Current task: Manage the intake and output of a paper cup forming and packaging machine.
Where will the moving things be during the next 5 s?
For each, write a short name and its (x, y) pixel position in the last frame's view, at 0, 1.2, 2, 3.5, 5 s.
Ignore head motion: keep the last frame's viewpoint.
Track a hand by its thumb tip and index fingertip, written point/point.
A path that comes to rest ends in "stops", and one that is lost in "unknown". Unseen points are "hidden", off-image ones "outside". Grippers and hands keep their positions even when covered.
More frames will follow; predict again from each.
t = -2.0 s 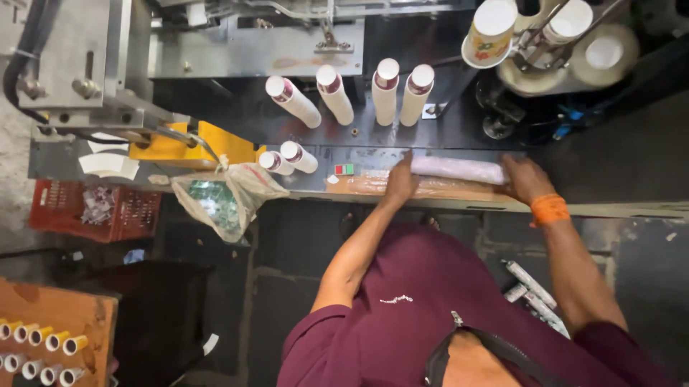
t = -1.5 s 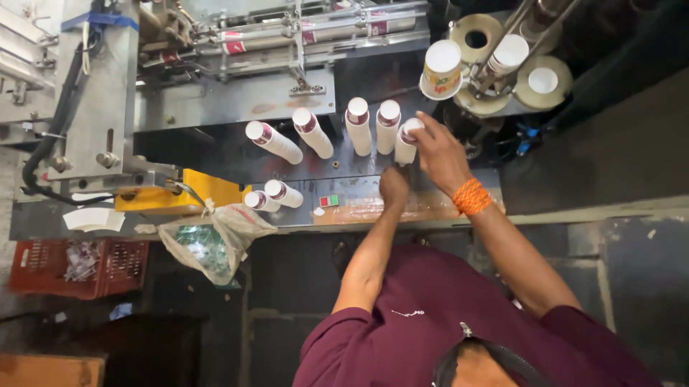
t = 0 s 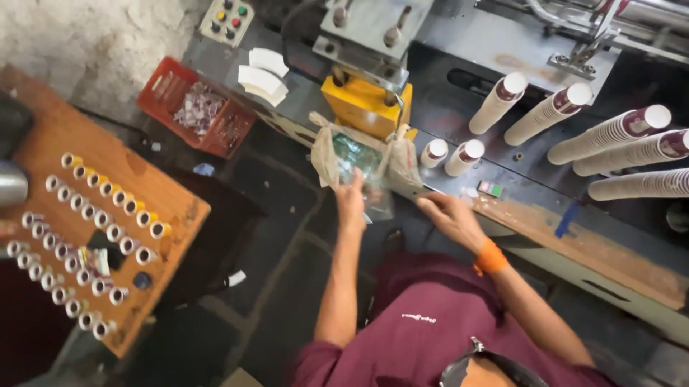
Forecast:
tall stack of paper cups: (644, 185) (644, 185) (644, 185) (596, 280) (655, 330)
clear green-printed plastic sleeve: (371, 193) (503, 245) outside (607, 272) (670, 341)
left hand: (356, 170)/(368, 179) (517, 218)/(505, 222) outside (599, 272)/(620, 277) (620, 315)/(616, 307)
right hand: (425, 201)/(425, 198) (512, 236)/(505, 242) outside (612, 291)/(649, 257) (658, 357)/(667, 351)

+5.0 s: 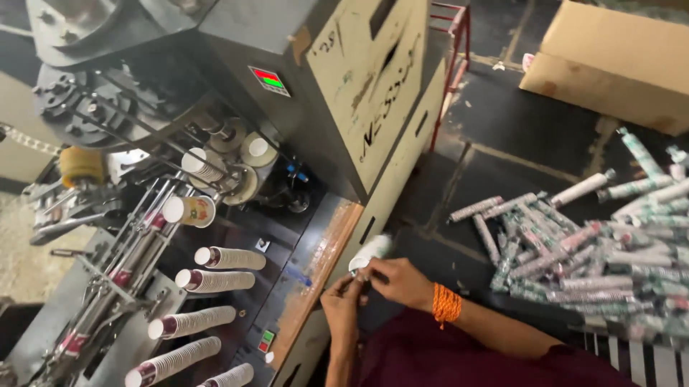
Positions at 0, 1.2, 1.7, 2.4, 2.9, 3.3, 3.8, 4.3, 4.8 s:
tall stack of paper cups: (369, 253) (408, 318) hidden hidden hidden hidden hidden hidden hidden
clear green-printed plastic sleeve: (369, 253) (410, 317) hidden hidden hidden hidden hidden hidden hidden
clear green-printed plastic sleeve: hidden hidden hidden hidden outside outside outside (283, 356) (276, 269)
left hand: (360, 278)/(359, 273) (330, 316)/(325, 321) outside outside outside outside outside (249, 344)/(253, 349) (236, 262)/(245, 256)
right hand: (370, 279)/(365, 272) (365, 326)/(364, 313) (442, 244)/(431, 235) outside outside outside outside (278, 332)/(287, 331) (246, 230)/(247, 245)

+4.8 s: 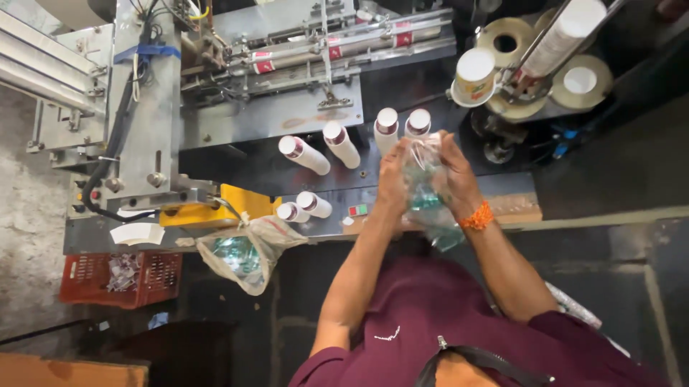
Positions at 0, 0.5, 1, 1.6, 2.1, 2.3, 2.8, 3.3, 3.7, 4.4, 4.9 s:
tall stack of paper cups: (418, 129) (418, 129) (416, 154) (435, 205) (395, 249) (365, 249) (334, 297) (352, 255) (376, 230) (420, 250) hidden
clear green-printed plastic sleeve: (427, 188) (442, 171) (425, 175) (440, 216) (393, 245) (369, 239) (338, 288) (352, 255) (376, 230) (419, 251) hidden
left hand: (405, 140)/(418, 145) (409, 125)/(408, 127) (401, 140)/(399, 145) (403, 171)/(403, 166) (377, 236)/(380, 229) (362, 230)/(364, 221) (353, 296)/(360, 276) (343, 251)/(352, 247) (374, 212)/(375, 207) (375, 196)/(375, 190) (315, 177)/(322, 176)
right hand: (452, 131)/(433, 142) (442, 102)/(440, 103) (424, 127)/(423, 128) (427, 160)/(426, 161) (376, 209)/(378, 199) (371, 240)/(372, 225) (353, 254)/(354, 244) (356, 243)/(349, 236) (387, 214)/(395, 206) (395, 235)/(397, 215) (461, 262)/(478, 254)

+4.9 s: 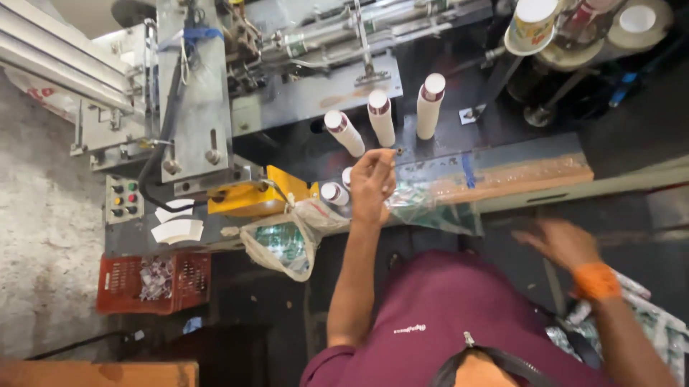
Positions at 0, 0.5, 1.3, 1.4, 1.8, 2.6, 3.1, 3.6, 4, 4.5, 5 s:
tall stack of paper cups: (430, 106) (430, 106) (430, 106) (430, 106) (428, 115) (484, 195) (431, 221) (425, 263) (435, 231) (437, 222) (475, 249)
clear green-printed plastic sleeve: (433, 209) (408, 238) (467, 191) (472, 170) (450, 141) (484, 195) (447, 201) (424, 260) (435, 231) (437, 223) (473, 251)
left hand: (384, 159)/(389, 158) (376, 202)/(363, 176) (435, 154)/(443, 160) (428, 125)/(441, 125) (404, 105)/(405, 114) (470, 187)/(458, 169) (435, 237)/(430, 203) (415, 254)/(419, 249) (418, 212)/(425, 214) (468, 211)/(466, 192) (415, 204)/(412, 204)
right hand: (525, 239)/(540, 231) (392, 221)/(403, 184) (480, 134)/(471, 158) (482, 103)/(462, 119) (424, 93)/(420, 95) (444, 155)/(441, 154) (431, 216)/(430, 206) (427, 217)/(422, 212) (427, 229)/(423, 223) (471, 191)/(473, 183) (456, 228)/(443, 220)

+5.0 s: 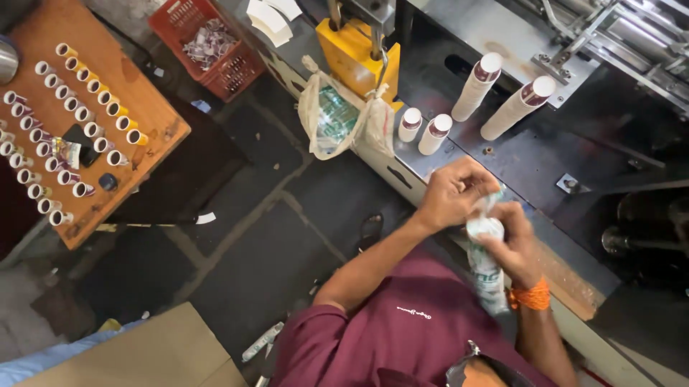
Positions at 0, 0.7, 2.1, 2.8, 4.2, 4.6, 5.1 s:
tall stack of paper cups: (517, 109) (517, 109) (517, 109) (517, 109) (486, 226) (460, 186) (434, 216)
clear green-printed plastic sleeve: hidden hidden (404, 169) (513, 160) (486, 223) (488, 187) (442, 210)
left hand: (494, 187)/(491, 184) (317, 88)/(318, 88) (412, 140)/(402, 143) (542, 97)/(539, 98) (473, 208)/(477, 194) (481, 187)/(495, 170) (460, 216)/(477, 198)
right hand: (494, 236)/(494, 221) (427, 229)/(432, 227) (407, 164)/(408, 163) (574, 99)/(565, 100) (491, 165)/(493, 160) (463, 197)/(472, 193) (491, 202)/(498, 195)

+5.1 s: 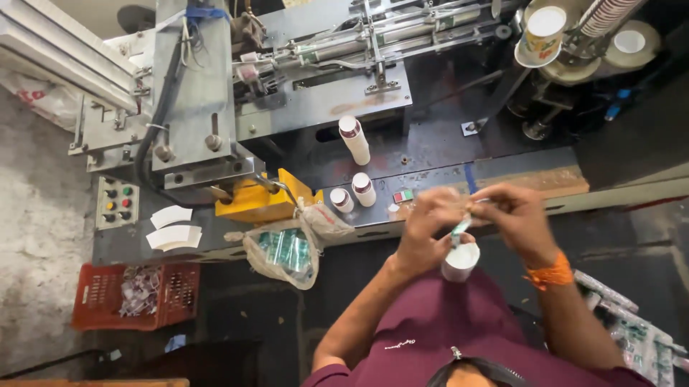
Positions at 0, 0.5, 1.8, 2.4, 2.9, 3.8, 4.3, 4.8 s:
tall stack of paper cups: (459, 261) (497, 238) (492, 238) hidden hidden hidden hidden hidden
clear green-printed plastic sleeve: (459, 253) (500, 237) (493, 239) hidden hidden hidden hidden hidden
clear green-printed plastic sleeve: hidden hidden hidden (286, 243) (316, 264) (366, 237) (440, 202) (403, 176)
left hand: (477, 247)/(471, 225) (475, 209)/(480, 214) (413, 217)/(410, 218) (285, 241)/(283, 239) (263, 245)/(256, 238) (345, 216)/(341, 204) (407, 186)/(424, 193) (338, 145)/(338, 147)
right hand: (475, 210)/(473, 201) (500, 216)/(495, 208) (490, 249)/(478, 223) (317, 242)/(312, 223) (367, 275)/(358, 257) (387, 209)/(376, 201) (438, 164)/(443, 180) (356, 125)/(350, 126)

